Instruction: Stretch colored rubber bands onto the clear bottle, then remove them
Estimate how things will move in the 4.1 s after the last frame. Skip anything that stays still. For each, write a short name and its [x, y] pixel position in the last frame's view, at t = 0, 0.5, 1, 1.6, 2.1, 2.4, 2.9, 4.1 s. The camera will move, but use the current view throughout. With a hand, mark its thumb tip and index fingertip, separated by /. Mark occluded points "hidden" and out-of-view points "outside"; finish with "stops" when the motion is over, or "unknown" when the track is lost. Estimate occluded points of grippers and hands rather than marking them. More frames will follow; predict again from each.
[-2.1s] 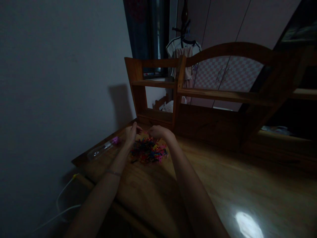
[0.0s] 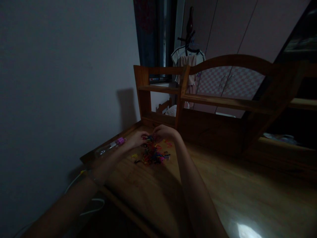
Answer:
left hand: [150, 141]/[152, 138] [153, 138]/[153, 141] [154, 160]/[161, 149] [153, 135]/[156, 136] [151, 155]/[154, 144] [155, 149]/[159, 143] [152, 142]/[155, 135] [142, 146]/[146, 145]
right hand: [156, 137]/[151, 138] [160, 138]/[156, 137] stops

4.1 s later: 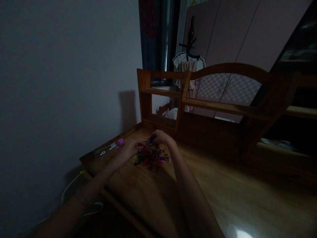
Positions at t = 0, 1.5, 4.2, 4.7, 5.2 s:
left hand: [142, 147]/[146, 147] [147, 140]/[150, 143] [150, 146]/[153, 146] [149, 145]/[150, 147] [146, 148]/[149, 144]
right hand: [155, 142]/[153, 141] [157, 147]/[158, 148] unknown

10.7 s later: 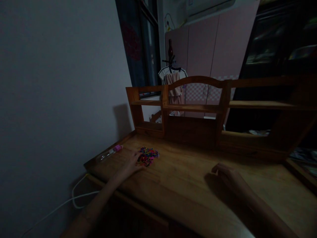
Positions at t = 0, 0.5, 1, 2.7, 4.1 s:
pile of colored rubber bands: [148, 156] [147, 155] [149, 155] hidden [196, 175]
left hand: [144, 164]/[144, 154] [147, 147]/[147, 144] [149, 157]/[150, 149] unknown

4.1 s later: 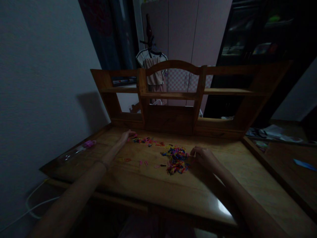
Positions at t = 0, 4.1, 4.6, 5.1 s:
left hand: [134, 127]/[137, 134] [139, 135]/[137, 135] [150, 140]/[153, 142] [168, 144]/[169, 147]

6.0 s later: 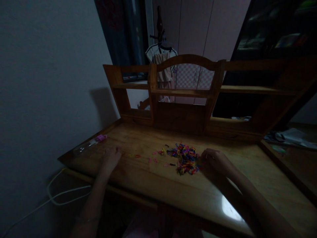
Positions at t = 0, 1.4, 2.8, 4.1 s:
clear bottle with pink cap: [90, 143] hidden [216, 148] [218, 148]
right hand: [209, 157]/[203, 160] [207, 154]/[201, 155] [211, 144]/[213, 147] [217, 144]/[219, 148]

